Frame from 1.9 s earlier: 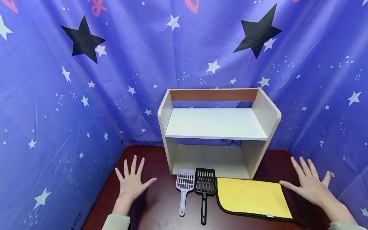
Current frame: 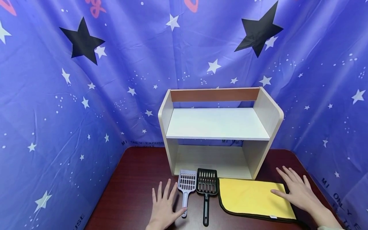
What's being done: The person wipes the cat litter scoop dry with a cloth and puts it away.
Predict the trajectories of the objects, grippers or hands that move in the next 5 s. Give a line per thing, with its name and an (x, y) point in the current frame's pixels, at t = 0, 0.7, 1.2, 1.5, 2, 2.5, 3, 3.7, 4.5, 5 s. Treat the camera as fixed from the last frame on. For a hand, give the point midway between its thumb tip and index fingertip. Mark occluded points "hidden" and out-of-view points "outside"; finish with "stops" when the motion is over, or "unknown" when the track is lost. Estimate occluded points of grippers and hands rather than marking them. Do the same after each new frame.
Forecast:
black slotted litter scoop: (207, 190) (207, 190) (207, 190) (207, 190) (207, 190) (207, 189) (207, 188) (206, 186) (206, 184) (206, 180)
yellow cloth with black trim: (256, 199) (256, 199) (256, 199) (256, 199) (256, 199) (256, 199) (255, 199) (255, 198) (247, 192) (241, 186)
left hand: (184, 197) (199, 204) (207, 207) (207, 206) (208, 207) (210, 208) (208, 208) (206, 205) (204, 204) (201, 199)
right hand: (279, 180) (273, 184) (265, 185) (262, 186) (261, 185) (262, 185) (263, 188) (265, 188) (257, 176) (246, 175)

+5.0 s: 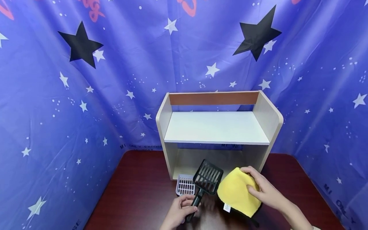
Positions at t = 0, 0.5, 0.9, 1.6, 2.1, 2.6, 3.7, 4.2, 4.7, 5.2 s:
black slotted litter scoop: (204, 185) (205, 179) (211, 182) (216, 186) (217, 186) (216, 188) (212, 187) (213, 185) (216, 186) (216, 187)
yellow cloth with black trim: (240, 192) (237, 195) (234, 190) (228, 190) (228, 189) (230, 189) (233, 182) (226, 185) stops
left hand: (199, 205) (197, 197) (203, 200) (209, 203) (210, 204) (209, 206) (202, 204) (205, 201) (210, 203) (210, 205)
right hand: (245, 180) (240, 185) (234, 180) (229, 177) (232, 175) (236, 174) (241, 174) (232, 176) stops

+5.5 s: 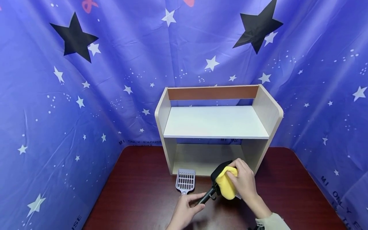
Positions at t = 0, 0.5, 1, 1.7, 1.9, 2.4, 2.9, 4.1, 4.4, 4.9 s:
black slotted litter scoop: (216, 184) (214, 184) (211, 184) (204, 181) (203, 181) (202, 182) (207, 190) (208, 192) (208, 191) (205, 187)
yellow cloth with black trim: (227, 182) (228, 180) (231, 178) (237, 174) (240, 173) (246, 176) (244, 170) (218, 179) (218, 179) (225, 176)
left hand: (209, 201) (205, 202) (203, 202) (191, 195) (189, 194) (186, 194) (188, 195) (193, 197) (192, 197) (187, 195)
right hand: (232, 170) (236, 168) (238, 167) (247, 165) (252, 163) (255, 162) (251, 161) (221, 179) (223, 180) (230, 175)

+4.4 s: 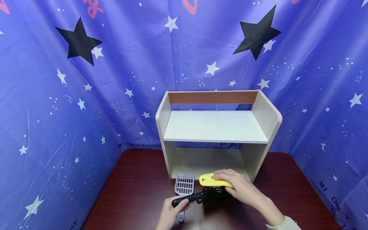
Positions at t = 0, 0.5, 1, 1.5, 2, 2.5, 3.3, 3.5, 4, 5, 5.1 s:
black slotted litter scoop: (207, 195) (204, 190) (204, 187) (203, 186) (204, 188) (206, 190) (203, 188) (202, 187) (207, 192) stops
yellow cloth with black trim: (218, 183) (225, 179) (231, 182) (231, 184) (232, 179) (216, 174) (226, 178) (230, 180) (231, 179) (223, 183) (225, 182)
left hand: (191, 200) (186, 199) (183, 197) (183, 196) (183, 196) (186, 195) (182, 193) (181, 193) (184, 196) stops
right hand: (223, 183) (230, 178) (233, 176) (233, 178) (234, 171) (220, 172) (232, 176) (234, 176) (232, 172) (226, 180) (227, 180)

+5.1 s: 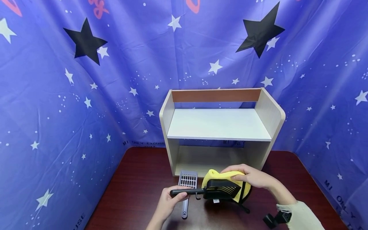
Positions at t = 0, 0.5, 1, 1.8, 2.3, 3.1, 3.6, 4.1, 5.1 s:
black slotted litter scoop: (212, 190) (205, 185) (204, 184) (209, 187) (212, 190) (214, 192) (212, 190) (209, 184) (199, 169)
yellow cloth with black trim: (228, 179) (237, 185) (240, 186) (233, 177) (222, 176) (219, 180) (227, 179) (239, 183) (243, 177)
left hand: (190, 192) (184, 189) (183, 189) (187, 190) (190, 192) (192, 193) (190, 190) (186, 187) (177, 178)
right hand: (229, 177) (236, 174) (241, 175) (234, 169) (225, 173) (222, 179) (230, 177) (238, 174) (253, 170)

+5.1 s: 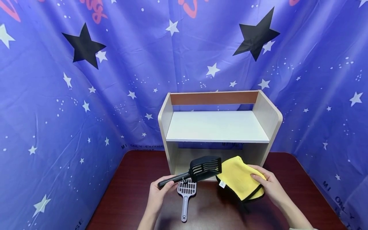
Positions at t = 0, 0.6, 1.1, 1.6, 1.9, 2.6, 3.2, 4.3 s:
black slotted litter scoop: (198, 171) (206, 164) (207, 168) (207, 171) (208, 170) (206, 166) (202, 171) (207, 179)
yellow cloth with black trim: (241, 179) (232, 172) (232, 169) (230, 171) (228, 176) (220, 190) (222, 191) (229, 184)
left hand: (176, 180) (189, 179) (199, 189) (204, 193) (207, 192) (207, 188) (202, 192) (207, 201)
right hand: (251, 171) (242, 167) (240, 164) (236, 166) (233, 172) (225, 184) (228, 185) (233, 178)

